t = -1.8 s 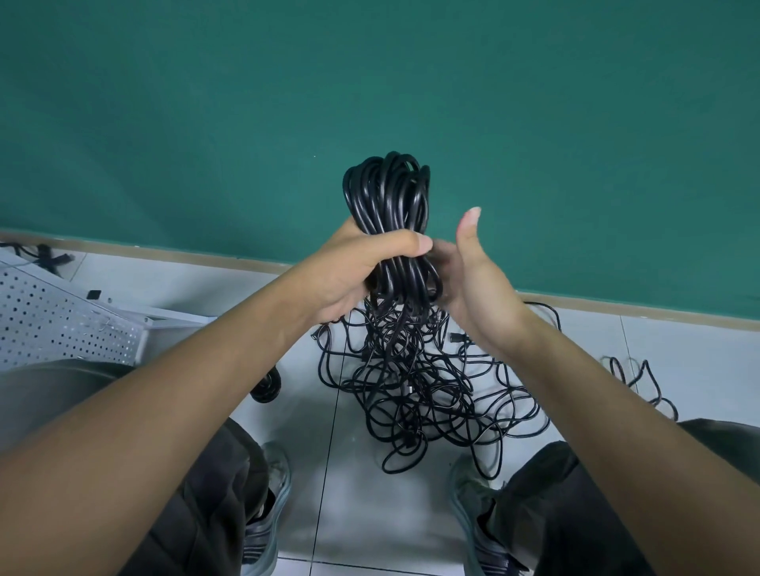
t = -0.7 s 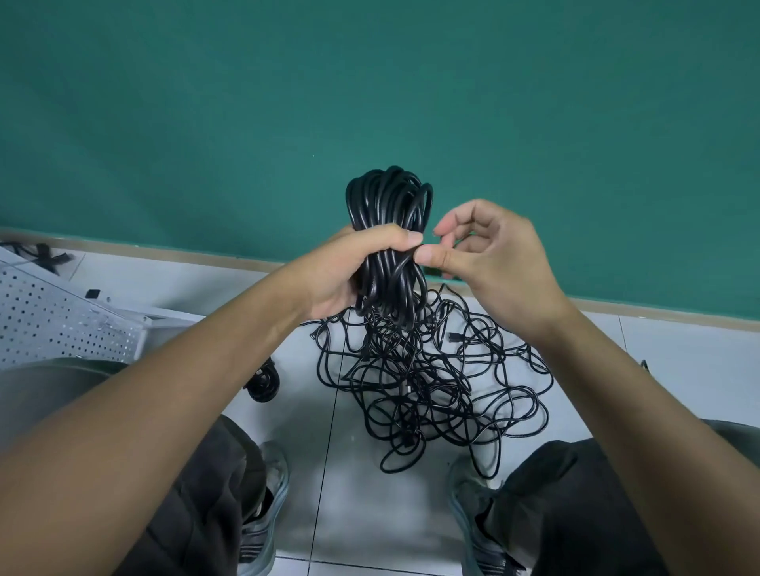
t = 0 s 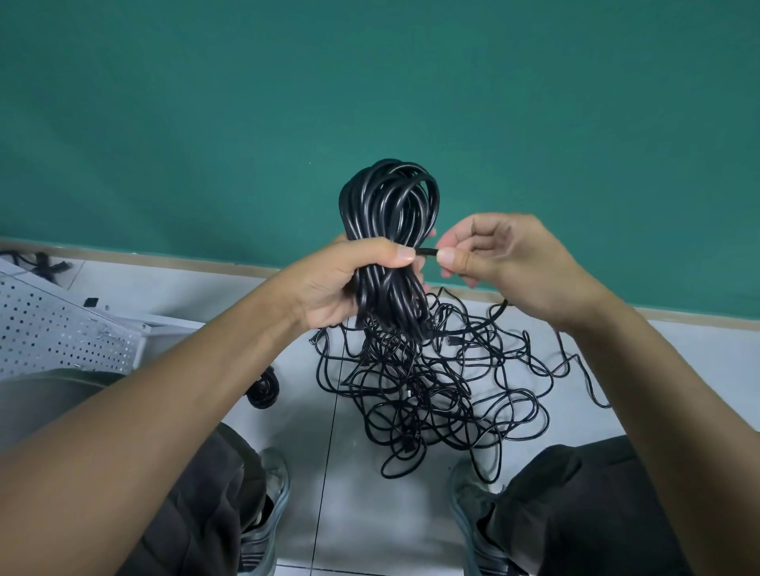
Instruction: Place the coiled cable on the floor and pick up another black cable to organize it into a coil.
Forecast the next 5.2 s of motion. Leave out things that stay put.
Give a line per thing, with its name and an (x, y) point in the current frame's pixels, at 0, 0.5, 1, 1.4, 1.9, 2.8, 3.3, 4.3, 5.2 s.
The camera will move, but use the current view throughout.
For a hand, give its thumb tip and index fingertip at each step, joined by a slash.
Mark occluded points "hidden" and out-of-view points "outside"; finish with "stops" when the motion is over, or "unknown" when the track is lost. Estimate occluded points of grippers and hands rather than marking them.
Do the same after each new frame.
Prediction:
coiled black power cable: (389, 247) (412, 310) (422, 379) (406, 350) (405, 340) (415, 261) (413, 251) (442, 232) (409, 240)
left hand: (411, 269)/(434, 254) (426, 356)/(443, 349) (428, 426)/(427, 407) (434, 388)/(426, 344) (430, 356)/(430, 311) (448, 282)/(436, 246) (437, 225)/(471, 256) (425, 243)/(440, 225) (424, 212)/(433, 227)
right hand: (434, 258)/(441, 260) (462, 283)/(463, 276) (412, 312)/(406, 306) (407, 280)/(398, 249) (415, 290)/(424, 303) (448, 257)/(456, 236) (427, 223)/(397, 261) (458, 221)/(456, 243) (443, 242)/(434, 233)

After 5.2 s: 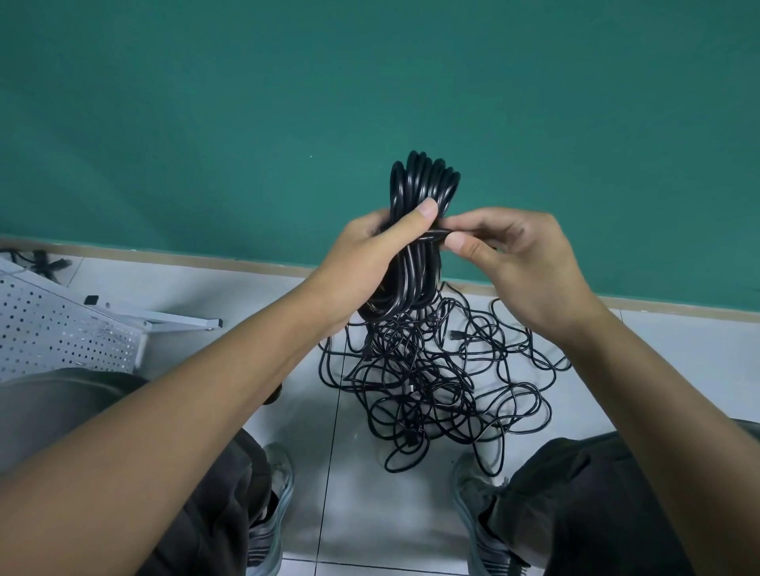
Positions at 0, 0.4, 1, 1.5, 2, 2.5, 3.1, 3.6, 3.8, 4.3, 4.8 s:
coiled black power cable: (414, 235) (411, 242) (411, 233) (416, 245) (406, 252) (412, 243) (415, 239) (409, 240) (408, 233) (432, 242) (437, 245)
left hand: (430, 206)/(439, 222) (432, 213)/(433, 210) (420, 205)/(410, 196) (427, 220)/(431, 217) (419, 217)/(410, 228) (423, 220)/(419, 226) (413, 219)/(415, 231) (401, 220)/(405, 222) (401, 216)/(402, 215) (418, 252)/(422, 221) (418, 241)/(417, 225)
right hand: (449, 237)/(440, 227) (439, 239)/(434, 230) (446, 226)/(454, 208) (452, 225)/(429, 233) (444, 248)/(434, 267) (467, 216)/(453, 214) (493, 194)/(480, 184) (453, 221)/(445, 195) (449, 233)/(435, 211) (481, 235)/(444, 213) (458, 220)/(448, 223)

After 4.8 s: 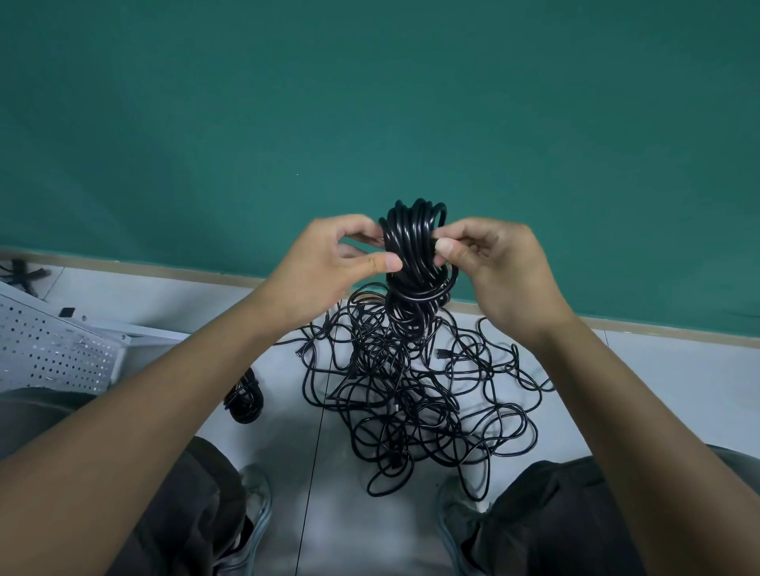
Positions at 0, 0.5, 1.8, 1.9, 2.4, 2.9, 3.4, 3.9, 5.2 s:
coiled black power cable: (417, 267) (412, 271) (411, 271) (407, 275) (399, 279) (403, 292) (409, 280) (397, 286) (302, 323)
left hand: (397, 263)/(397, 247) (400, 261)/(399, 241) (395, 250)/(390, 231) (396, 254)/(388, 233) (387, 243)/(381, 225) (405, 266)/(370, 245) (407, 274)/(398, 231) (400, 244)/(385, 233) (274, 277)/(282, 265)
right hand: (438, 243)/(428, 246) (436, 253)/(427, 269) (442, 259)/(436, 240) (439, 262)/(434, 244) (437, 267)/(418, 255) (406, 285)/(406, 266) (414, 277)/(403, 250) (405, 261)/(388, 258) (324, 307)/(316, 291)

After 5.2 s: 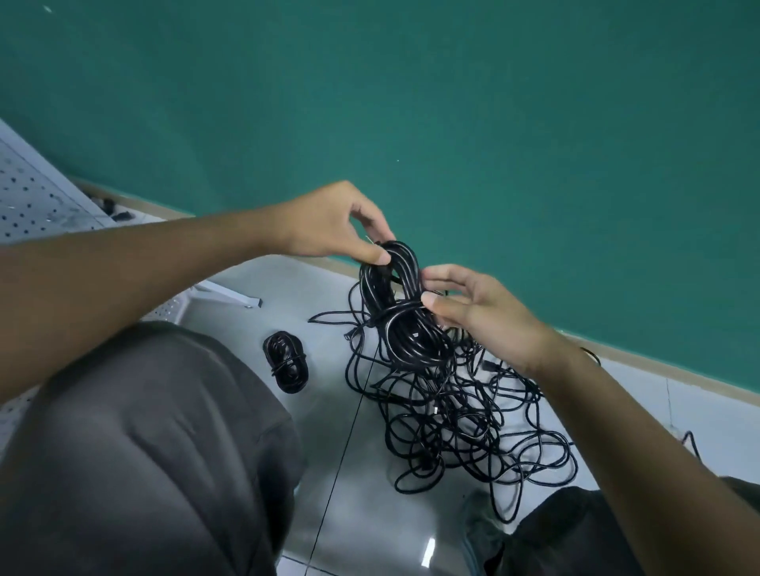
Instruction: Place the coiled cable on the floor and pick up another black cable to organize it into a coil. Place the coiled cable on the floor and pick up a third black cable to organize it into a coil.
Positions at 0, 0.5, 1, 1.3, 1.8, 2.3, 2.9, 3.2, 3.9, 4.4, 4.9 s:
coiled black power cable: (399, 308) (290, 309) (284, 313) (283, 307) (272, 297) stops
loose black power cable: (422, 398) (422, 398) (422, 398) (422, 398) (422, 398) (355, 313) (462, 253) (364, 416) stops
left hand: (376, 258)/(383, 247) (272, 289)/(266, 284) (266, 300)/(262, 295) (285, 305)/(279, 294) (330, 345)/(323, 331) (348, 309)/(350, 302) (461, 236)/(464, 247) (695, 157)/(657, 211) (433, 315)/(427, 323) (368, 411)/(358, 392) (365, 441)/(352, 419)
right hand: (423, 297)/(413, 279) (382, 328)/(381, 290) (371, 337)/(369, 310) (376, 335)/(374, 311) (380, 339)/(377, 317) (392, 327)/(394, 294) (444, 312)/(466, 245) (476, 350)/(490, 285) (461, 345)/(463, 319) (434, 396)/(433, 346) (405, 399)/(408, 371)

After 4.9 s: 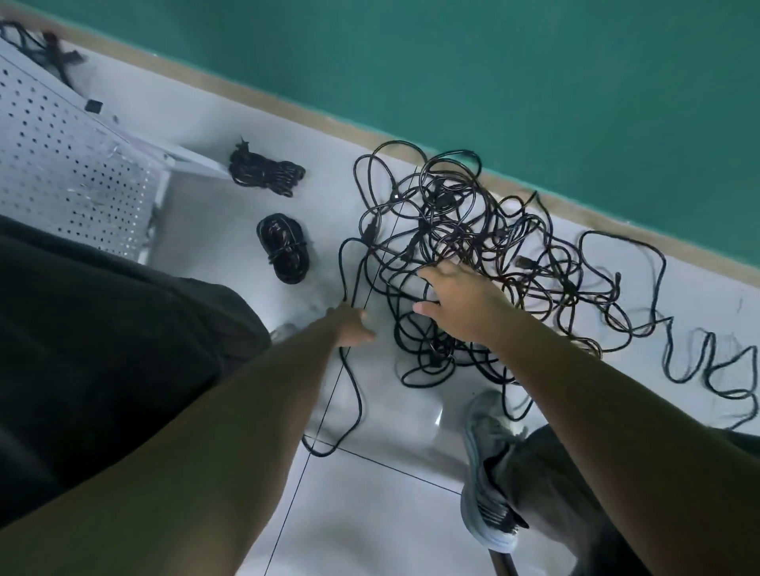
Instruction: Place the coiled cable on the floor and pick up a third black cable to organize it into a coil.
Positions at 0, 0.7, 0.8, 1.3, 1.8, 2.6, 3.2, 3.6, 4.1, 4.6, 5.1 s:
loose black power cable: (354, 303) (354, 304) (361, 293) (446, 230) hidden hidden hidden hidden hidden hidden hidden
left hand: (372, 338)/(360, 313) (376, 325)/(357, 331) (372, 310)/(366, 321) (414, 226)/(422, 210) (575, 99)/(594, 64) outside outside/(759, 156) outside/(731, 20) outside (645, 130)/(642, 173) outside
right hand: (416, 301)/(423, 267) (433, 284)/(438, 267) (441, 279)/(443, 262) (516, 232)/(506, 222) (559, 230)/(635, 81) (462, 164)/outside outside outside (551, 116)/(519, 151) outside (585, 113)/(475, 149)

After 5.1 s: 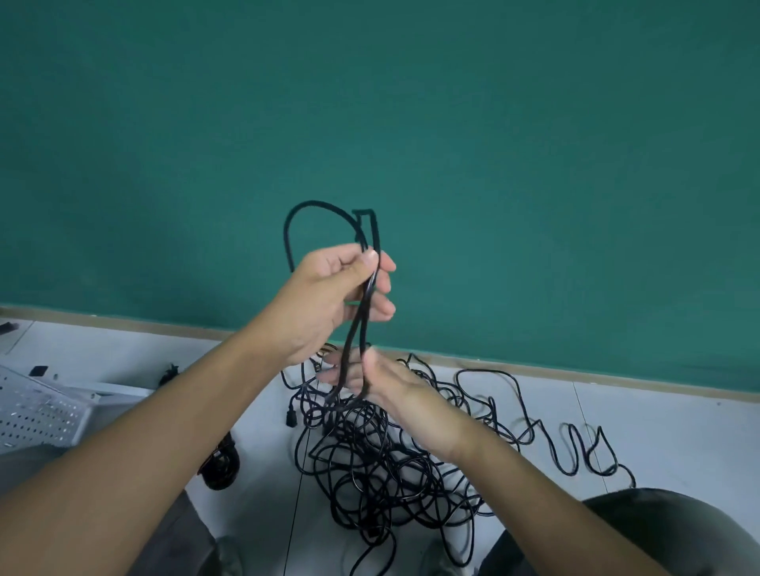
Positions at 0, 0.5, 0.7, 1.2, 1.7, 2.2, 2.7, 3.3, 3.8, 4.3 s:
loose black power cable: (362, 297) (419, 338) (442, 356) (333, 426) (402, 419) (378, 407) (343, 400) (429, 403) (334, 405) (438, 399)
left hand: (371, 256)/(388, 273) (360, 327)/(404, 361) (405, 415)/(425, 429) (326, 392)/(344, 406) (358, 408)/(393, 416) (381, 415)/(397, 415) (341, 370)/(366, 369) (402, 448)/(416, 464) (336, 361)/(359, 372) (408, 454)/(417, 468)
right hand: (359, 352)/(328, 366) (412, 333)/(394, 344) (442, 330)/(422, 340) (333, 505)/(321, 467) (412, 397)/(398, 411) (400, 462)/(391, 401) (336, 469)/(329, 481) (459, 367)/(421, 380) (339, 466)/(322, 473) (463, 366)/(432, 367)

